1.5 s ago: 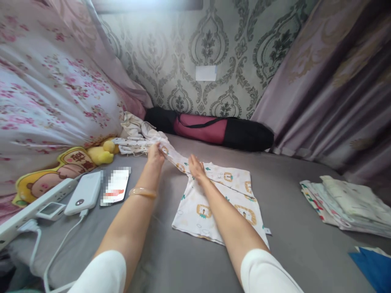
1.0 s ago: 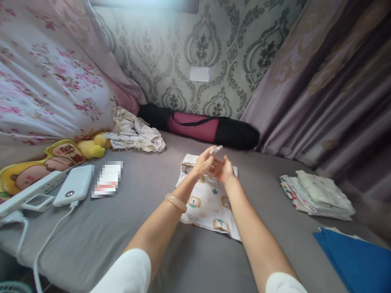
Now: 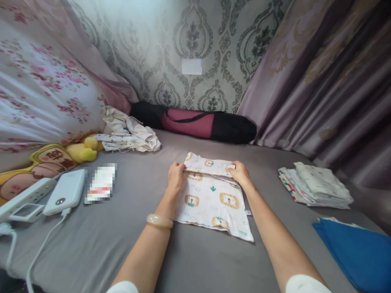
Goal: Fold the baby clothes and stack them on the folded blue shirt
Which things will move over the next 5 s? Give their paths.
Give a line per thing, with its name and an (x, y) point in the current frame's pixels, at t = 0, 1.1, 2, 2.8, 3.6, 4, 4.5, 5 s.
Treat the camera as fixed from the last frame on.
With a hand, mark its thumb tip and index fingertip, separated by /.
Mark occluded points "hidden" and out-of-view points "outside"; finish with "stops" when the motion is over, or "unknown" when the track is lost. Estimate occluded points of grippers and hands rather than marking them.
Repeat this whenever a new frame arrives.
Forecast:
left hand: (182, 172)/(186, 169) (185, 173)/(188, 173) (181, 169)/(186, 159) (185, 173)/(191, 162) (188, 175)/(193, 165) (188, 175)/(194, 167) (187, 176)/(192, 169) (191, 197)/(190, 184)
right hand: (230, 169)/(231, 164) (187, 153)/(188, 155) (185, 162)/(188, 154) (194, 165)/(200, 158) (213, 166)/(219, 158) (218, 171)/(225, 164) (239, 186)/(235, 175) (234, 210)/(229, 194)

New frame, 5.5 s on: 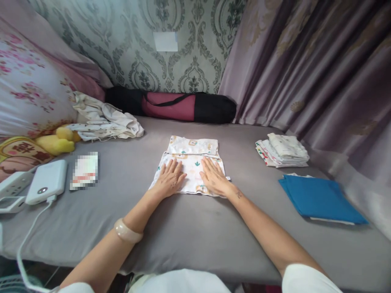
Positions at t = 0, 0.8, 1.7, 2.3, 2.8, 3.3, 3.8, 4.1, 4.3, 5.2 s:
lion-print baby shirt: (192, 166) (193, 168) (193, 154) (194, 146) stops
left hand: (183, 175)/(180, 163) (157, 193)/(160, 185) (159, 155)/(161, 159) (174, 129)/(172, 130) (169, 134)/(166, 138) (168, 147)/(166, 145) (167, 148)/(166, 144) (192, 158)/(190, 147) (192, 162)/(190, 152) (179, 150)/(176, 144)
right hand: (201, 174)/(202, 162) (229, 198)/(222, 187) (230, 163)/(228, 167) (222, 136)/(220, 137) (224, 136)/(221, 141) (219, 150)/(220, 148) (222, 150)/(221, 152) (196, 149)/(195, 140) (193, 154)/(191, 146) (209, 142)/(213, 137)

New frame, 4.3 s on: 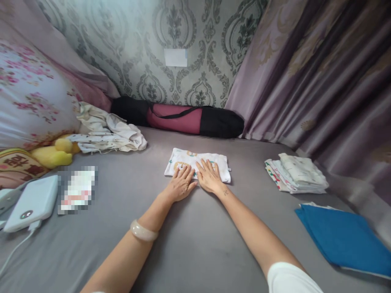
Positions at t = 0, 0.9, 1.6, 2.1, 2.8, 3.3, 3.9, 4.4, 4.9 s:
left hand: (196, 183)/(195, 170) (182, 169)/(179, 161) (178, 166)/(174, 160) (171, 163)/(169, 158) (159, 158)/(160, 154) (161, 158)/(162, 154) (193, 174)/(195, 165) (199, 181)/(202, 172) (198, 164)/(200, 159)
right hand: (198, 173)/(196, 163) (215, 160)/(219, 154) (197, 164)/(200, 156) (187, 162)/(191, 154) (169, 156)/(175, 147) (168, 157)/(172, 150) (231, 168)/(231, 169) (221, 164)/(223, 168) (222, 164)/(222, 164)

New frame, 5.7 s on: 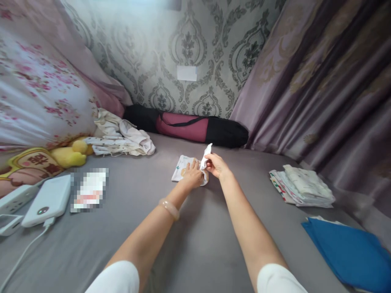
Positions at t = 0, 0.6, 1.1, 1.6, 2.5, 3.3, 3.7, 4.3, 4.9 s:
lion-print baby shirt: (194, 168) (188, 167) (187, 168) (187, 169) (188, 169) (190, 173) (205, 167) (352, 246) (381, 259)
left hand: (202, 175)/(203, 167) (170, 172)/(173, 168) (170, 170)/(171, 168) (169, 170)/(171, 167) (170, 169)/(171, 168) (187, 171)/(185, 174) (200, 166)/(197, 171) (198, 182)/(193, 184) (199, 184)/(193, 186)
right hand: (204, 158)/(206, 156) (177, 165)/(181, 160) (194, 155)/(196, 148) (187, 164)/(192, 157) (183, 159)/(183, 154) (183, 183)/(186, 163) (208, 177)/(208, 167) (339, 229)/(335, 225) (382, 261)/(384, 254)

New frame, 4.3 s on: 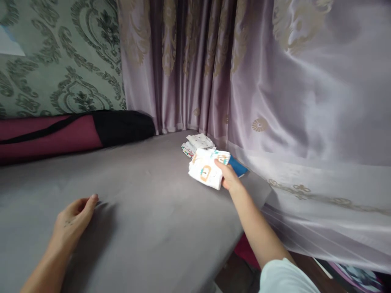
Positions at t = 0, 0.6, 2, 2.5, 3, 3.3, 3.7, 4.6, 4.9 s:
lion-print baby shirt: (208, 168) (227, 164) (230, 165) stops
plain white baby shirt: outside outside outside outside outside outside outside outside (23, 179)
left hand: (98, 196)/(98, 202) (101, 199)/(99, 205) (103, 199)/(102, 204) (92, 202)/(90, 195) (83, 201)/(86, 201) (49, 203)/(61, 200) outside outside outside
right hand: (213, 161)/(212, 159) (233, 164)/(233, 160) (219, 165)/(219, 159) unknown

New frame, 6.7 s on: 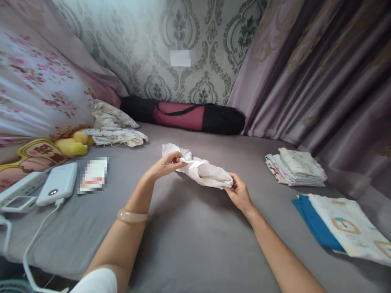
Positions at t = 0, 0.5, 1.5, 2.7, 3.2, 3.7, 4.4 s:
plain white baby shirt: (199, 169) (202, 157) (220, 137) (217, 154) (223, 135) (222, 138) (219, 138)
left hand: (187, 164)/(182, 164) (179, 137)/(177, 135) (195, 100)/(190, 105) (197, 99)/(194, 99) (201, 100)/(196, 102) (189, 101)/(186, 104) (176, 85)/(180, 84)
right hand: (222, 184)/(223, 177) (244, 150)/(244, 147) (257, 109)/(257, 111) (254, 114)/(252, 114) (252, 110)/(252, 112) (259, 104)/(258, 111) (266, 99)/(261, 101)

